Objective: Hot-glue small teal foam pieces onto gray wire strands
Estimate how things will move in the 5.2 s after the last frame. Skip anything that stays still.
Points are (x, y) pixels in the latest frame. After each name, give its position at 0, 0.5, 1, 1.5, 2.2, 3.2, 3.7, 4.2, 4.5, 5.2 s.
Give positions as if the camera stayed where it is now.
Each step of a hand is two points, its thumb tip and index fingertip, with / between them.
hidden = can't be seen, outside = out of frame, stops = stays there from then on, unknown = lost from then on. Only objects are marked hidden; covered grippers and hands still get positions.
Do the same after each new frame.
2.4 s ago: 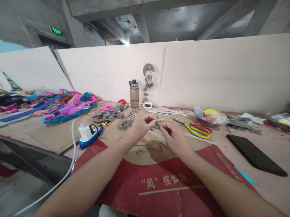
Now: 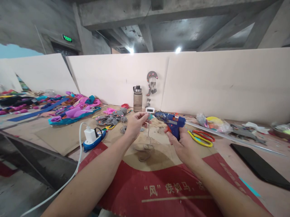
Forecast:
teal foam piece on gray strand: (150, 117) (151, 117) (151, 117) (151, 118) (151, 117) (150, 118) (149, 116) (153, 118) (156, 121) (160, 123)
blue hot glue gun: (172, 122) (172, 123) (172, 123) (171, 123) (171, 124) (171, 124) (172, 124) (172, 129) (169, 136) (162, 133)
left hand: (150, 114)/(149, 117) (151, 115)/(150, 117) (151, 115)/(150, 117) (151, 115)/(150, 117) (150, 115)/(149, 117) (150, 114)/(149, 117) (148, 113)/(147, 115) (150, 117)/(151, 118) (154, 122)/(155, 122) (157, 123)/(157, 122)
right hand: (169, 131)/(167, 128) (168, 131)/(167, 126) (168, 132)/(168, 125) (168, 132)/(167, 126) (168, 132)/(167, 127) (168, 132)/(167, 128) (168, 133)/(167, 128) (171, 134)/(171, 136) (172, 131)/(175, 135) (163, 126)/(163, 128)

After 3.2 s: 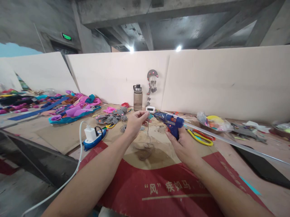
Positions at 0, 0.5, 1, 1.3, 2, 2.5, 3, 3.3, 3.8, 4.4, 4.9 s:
teal foam piece on gray strand: (150, 116) (149, 115) (153, 117) (156, 119) (160, 122) (162, 123) (162, 124) (162, 124) (162, 125) (163, 128) (163, 131)
blue hot glue gun: (172, 122) (172, 122) (172, 127) (169, 135) (162, 131) (162, 131) (162, 131) (162, 131) (162, 131) hidden hidden
left hand: (150, 113)/(149, 116) (148, 112)/(147, 114) (151, 116)/(151, 117) (154, 121)/(155, 120) (158, 122)/(157, 120) (160, 123)/(159, 124) (161, 123)/(160, 124) (161, 124)/(160, 125) (162, 125)/(160, 126) (162, 124)/(163, 127) (165, 128)/(163, 130)
right hand: (168, 131)/(167, 126) (168, 131)/(167, 127) (171, 132)/(171, 135) (172, 130)/(175, 133) (163, 124)/(163, 127) (164, 124)/(164, 128) (164, 125)/(163, 130) (164, 125)/(164, 131) (164, 126)/(164, 131) (165, 126)/(166, 128) (165, 129)/(166, 131)

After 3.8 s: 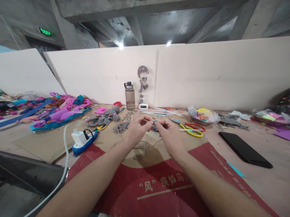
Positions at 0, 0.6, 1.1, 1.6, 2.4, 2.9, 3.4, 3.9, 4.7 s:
teal foam piece on gray strand: (154, 122) (155, 125) (155, 128) (155, 129) (157, 129) (157, 128) (155, 127) (153, 125) (131, 109)
blue hot glue gun: (155, 128) hidden hidden hidden hidden hidden hidden hidden (163, 132)
left hand: (154, 122)/(152, 123) (154, 121)/(155, 124) (157, 124)/(156, 126) (155, 127)/(155, 128) (157, 127)/(157, 127) (158, 126)/(159, 126) (157, 124)/(157, 124) (154, 122)/(153, 123) (130, 107)/(128, 109)
right hand: (156, 123)/(157, 128) (157, 123)/(158, 125) (157, 125)/(159, 128) (157, 127)/(158, 130) (157, 125)/(160, 130) (158, 124)/(161, 129) (156, 124)/(158, 127) (155, 126)/(157, 124) (162, 128)/(167, 133)

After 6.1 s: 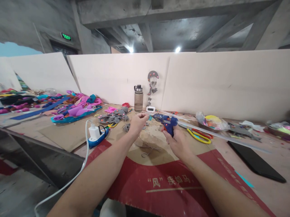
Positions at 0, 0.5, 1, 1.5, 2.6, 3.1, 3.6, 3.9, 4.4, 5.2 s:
teal foam piece on gray strand: (150, 118) (151, 118) (151, 118) (151, 119) (151, 118) (151, 119) (151, 118) (154, 119) (158, 120) (158, 123)
blue hot glue gun: (168, 122) (167, 123) (167, 123) (167, 123) (167, 123) (169, 122) (172, 121) (173, 130) (179, 134) (179, 134)
left hand: (149, 116)/(148, 118) (150, 116)/(149, 118) (150, 116)/(149, 118) (150, 117)/(149, 118) (150, 117)/(149, 118) (150, 117)/(150, 119) (151, 116)/(149, 118) (153, 116)/(151, 118) (155, 120)/(156, 120) (158, 120)/(157, 121)
right hand: (164, 130)/(163, 128) (164, 130)/(164, 126) (164, 130)/(164, 126) (164, 130)/(164, 127) (165, 131)/(164, 128) (165, 130)/(164, 129) (168, 128)/(169, 127) (171, 132)/(175, 135) (157, 126)/(163, 123) (163, 120)/(162, 123)

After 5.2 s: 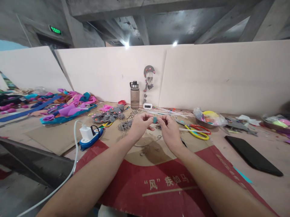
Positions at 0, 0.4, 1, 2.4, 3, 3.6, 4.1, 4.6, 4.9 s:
teal foam piece on gray strand: (155, 121) (156, 122) (157, 122) (156, 124) (159, 122) (161, 123) stops
left hand: (155, 118)/(154, 119) (157, 120)/(155, 120) (158, 120)/(156, 121) (156, 122)/(157, 121) (151, 116)/(150, 120) (151, 118)/(150, 123) (150, 122)/(149, 126) (151, 118)/(151, 125) (151, 118)/(151, 121)
right hand: (160, 118)/(159, 121) (160, 119)/(159, 121) (161, 119)/(159, 121) (158, 121)/(159, 124) (163, 119)/(166, 123) (163, 119)/(168, 125) (163, 119)/(167, 126) stops

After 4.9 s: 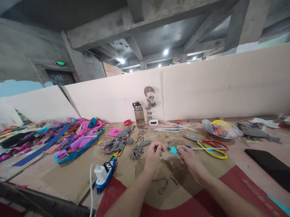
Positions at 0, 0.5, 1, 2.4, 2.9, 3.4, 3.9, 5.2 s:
teal foam piece on gray strand: (174, 150) (173, 151) (172, 151) (169, 154) (163, 149) (159, 146) (134, 134) (144, 135)
blue hot glue gun: (187, 148) (187, 148) (187, 148) (187, 148) (187, 148) (187, 148) (187, 148) (185, 142)
left hand: (162, 145)/(163, 147) (161, 145)/(160, 145) (158, 147)/(154, 147) (165, 155)/(167, 154) (160, 148)/(160, 149) (158, 144)/(158, 145) (132, 134)/(133, 134) (142, 135)/(142, 135)
right hand: (176, 146)/(180, 152) (175, 146)/(178, 152) (174, 146)/(177, 153) (171, 153)/(170, 157) (171, 154)/(169, 155) (167, 161)/(165, 163) (161, 183)/(157, 189) (184, 150)/(184, 150)

